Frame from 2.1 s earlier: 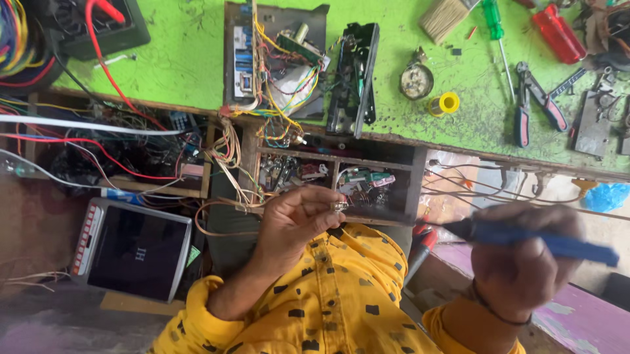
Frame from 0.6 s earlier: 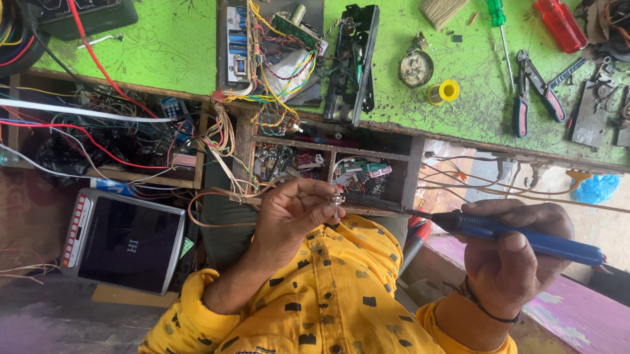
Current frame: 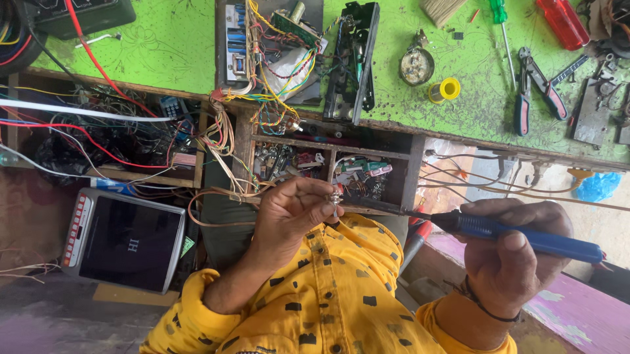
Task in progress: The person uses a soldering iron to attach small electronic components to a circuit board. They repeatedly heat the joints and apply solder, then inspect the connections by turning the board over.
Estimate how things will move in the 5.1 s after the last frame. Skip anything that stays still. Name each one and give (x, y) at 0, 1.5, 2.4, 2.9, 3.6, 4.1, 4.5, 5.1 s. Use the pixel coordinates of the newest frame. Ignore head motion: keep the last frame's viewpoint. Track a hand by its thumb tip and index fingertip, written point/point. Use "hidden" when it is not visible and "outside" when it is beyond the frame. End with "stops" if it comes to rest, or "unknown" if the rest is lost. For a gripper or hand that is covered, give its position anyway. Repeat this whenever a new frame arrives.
blue soldering iron: (495, 231) outside outside stops
small metal potentiometer: (336, 197) (250, 175) (342, 213) (338, 215) (390, 137) (390, 88) stops
left hand: (329, 207)/(329, 192) (257, 189)/(241, 164) (340, 223)/(344, 205) (334, 223)/(340, 206) (334, 218)/(330, 196) (335, 239)/(346, 222) (353, 255)/(358, 259) (339, 280)/(351, 269)
right hand: (516, 236)/(511, 226) outside (384, 206)/(372, 203) (348, 213)/(343, 220) (396, 148)/(402, 144) (321, 239)/(317, 228) (291, 305)/(285, 293) (321, 314)/(308, 305)

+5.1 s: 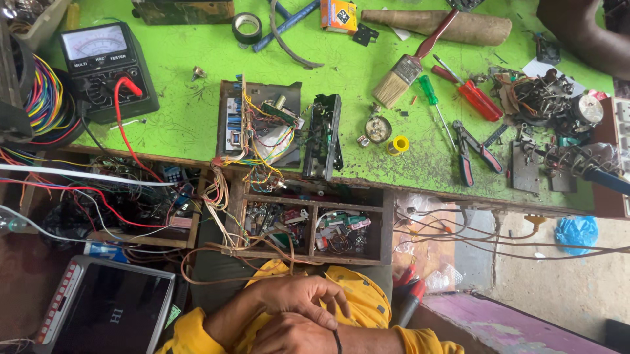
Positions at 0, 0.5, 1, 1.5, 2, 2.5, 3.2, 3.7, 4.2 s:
small metal potentiometer: (362, 141) (362, 141) (362, 141) (354, 136) (324, 140) (324, 133) (327, 135) (316, 133) (332, 121)
small green circuit board with knob shaft: (282, 112) (282, 112) (282, 112) (317, 127) (318, 122) (316, 120) (319, 122) (316, 119) (315, 115)
left hand: (332, 327)/(344, 317) (332, 325)/(353, 304) (296, 156)/(293, 145) (318, 131)/(318, 120) (321, 141)/(319, 137) (318, 137)/(322, 130) (317, 143)/(317, 133) (313, 137)/(312, 127) (312, 130)/(312, 122)
right hand: outside outside/(275, 353) (341, 204)/(348, 205) (357, 136)/(362, 130) (329, 114)/(332, 105) (324, 133)/(326, 122) (330, 133)/(335, 125) (316, 136)/(319, 120) (320, 123)/(332, 105)

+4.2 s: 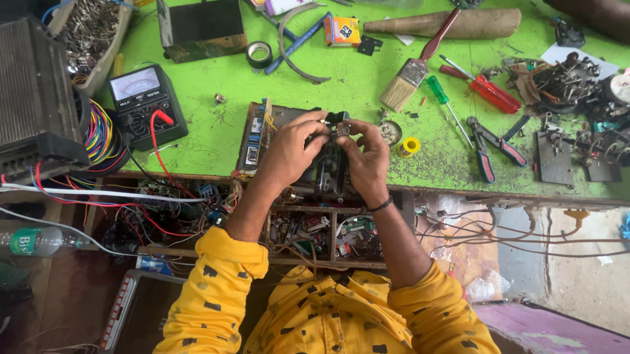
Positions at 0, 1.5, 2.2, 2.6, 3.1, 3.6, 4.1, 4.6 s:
blue soldering iron: (615, 152) (615, 152) (615, 152) (615, 152) (615, 152) (615, 152) outside (479, 173)
small metal potentiometer: (343, 129) (334, 129) (335, 128) (336, 134) (330, 139) (321, 139) (325, 141) (328, 143)
right hand: (332, 132)/(341, 114) (329, 126)/(343, 92) (331, 129)/(338, 110) (338, 131)/(341, 124) (330, 144)/(333, 136) (377, 155)/(386, 140) outside (485, 175)/(498, 168)

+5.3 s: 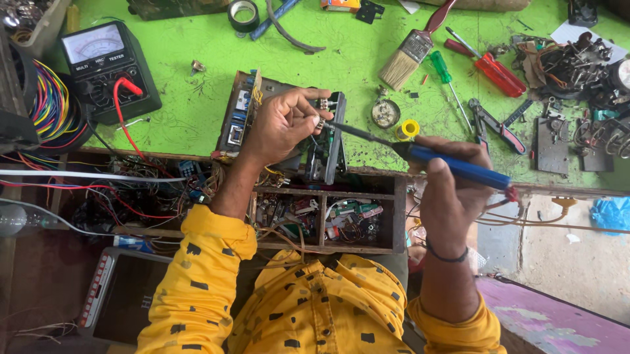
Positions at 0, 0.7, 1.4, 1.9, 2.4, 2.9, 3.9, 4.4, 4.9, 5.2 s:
blue soldering iron: (433, 157) (422, 148) (419, 148) (417, 136) (361, 93) (366, 88) (387, 115) (371, 105) (413, 94) (403, 93)
small metal potentiometer: (320, 123) (322, 120) (319, 124) (320, 120) (320, 106) (327, 108) (327, 101) (326, 103) stops
small green circuit board with knob shaft: (319, 104) (319, 106) (319, 106) (321, 101) (318, 97) (321, 99) (323, 92) (326, 91) (321, 99) (319, 99)
round metal flux tin: (385, 114) (385, 114) (385, 114) (385, 114) (385, 114) (385, 114) (359, 113) (337, 125) (381, 105) (381, 117)
left hand: (314, 119)/(314, 118) (316, 121)/(315, 119) (317, 118)/(317, 117) (318, 113)/(330, 97) (325, 106)/(337, 85) (329, 114)/(335, 95) (331, 113)/(328, 106) (334, 117)/(330, 109) (327, 107)/(322, 102) (319, 104)/(314, 104)
right hand: (436, 160)/(445, 153) (424, 147)/(433, 138) (420, 145)/(429, 136) (379, 157)/(380, 153) (330, 123)/(325, 108) (335, 119)/(336, 109) (351, 129)/(372, 88) (327, 144)/(350, 99) (360, 124)/(388, 81) (369, 117)/(379, 86)

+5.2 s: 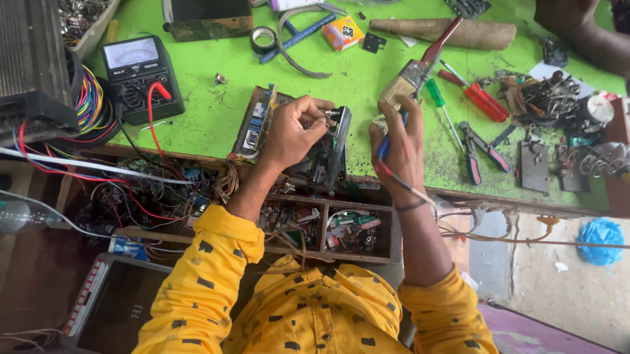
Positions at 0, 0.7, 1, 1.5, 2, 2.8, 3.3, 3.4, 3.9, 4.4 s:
blue soldering iron: (406, 106) (401, 178) (395, 174) (397, 174) (401, 176) (384, 118) (387, 120) (388, 120) (391, 121) (389, 129)
small metal potentiometer: (330, 121) (328, 126) (328, 126) (328, 126) (328, 128) (335, 124) (342, 129) stops
small green circuit board with knob shaft: (326, 114) (324, 118) (323, 118) (324, 118) (324, 120) (328, 114) (332, 120) (333, 121) (332, 131) (329, 130)
left hand: (326, 119)/(321, 118) (322, 122)/(317, 122) (321, 121)/(318, 121) (322, 121)/(318, 121) (321, 121)/(318, 122) (328, 117)/(331, 108) (332, 137)/(346, 113) (332, 136)/(343, 117) (334, 134)/(337, 121) (338, 134)/(335, 126)
right hand: (372, 132)/(381, 104) (395, 184)/(407, 173) (389, 183)/(399, 171) (391, 181)/(401, 169) (397, 184)/(407, 173) (342, 139)/(349, 132) (346, 139)/(353, 131) (348, 140)/(355, 132) (348, 139)/(355, 133) (368, 144)/(369, 135)

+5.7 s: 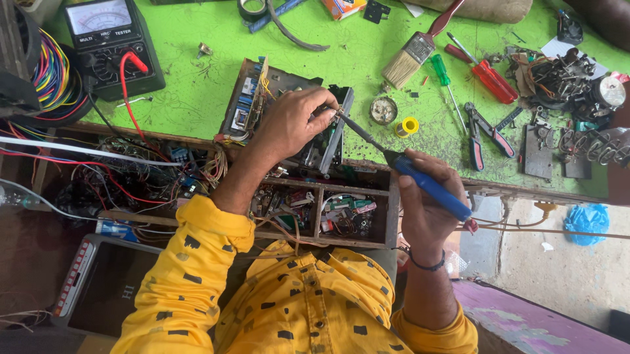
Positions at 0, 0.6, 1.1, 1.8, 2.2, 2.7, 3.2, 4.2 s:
blue soldering iron: (408, 167) (380, 77) (390, 57) (395, 82) (397, 92) (399, 87) (398, 84) (376, 93)
small metal potentiometer: (338, 113) (335, 102) (337, 90) (341, 94) (337, 102) (343, 98) (348, 101) (336, 109)
small green circuit board with knob shaft: (324, 109) (324, 98) (324, 89) (330, 90) (326, 96) (329, 99) (336, 107) (326, 107)
left hand: (335, 114)/(333, 106) (328, 92)/(328, 92) (333, 101)/(329, 90) (336, 98)/(335, 84) (330, 105)/(325, 99) (331, 110)/(319, 99) (330, 114)/(337, 97) (332, 100)/(332, 99)
right hand: (407, 178)/(421, 166) (337, 115)/(343, 94) (347, 101)/(342, 77) (348, 112)/(354, 97) (350, 108)/(357, 96) (352, 105)/(361, 95) (355, 107)/(361, 93) (335, 123)/(346, 101)

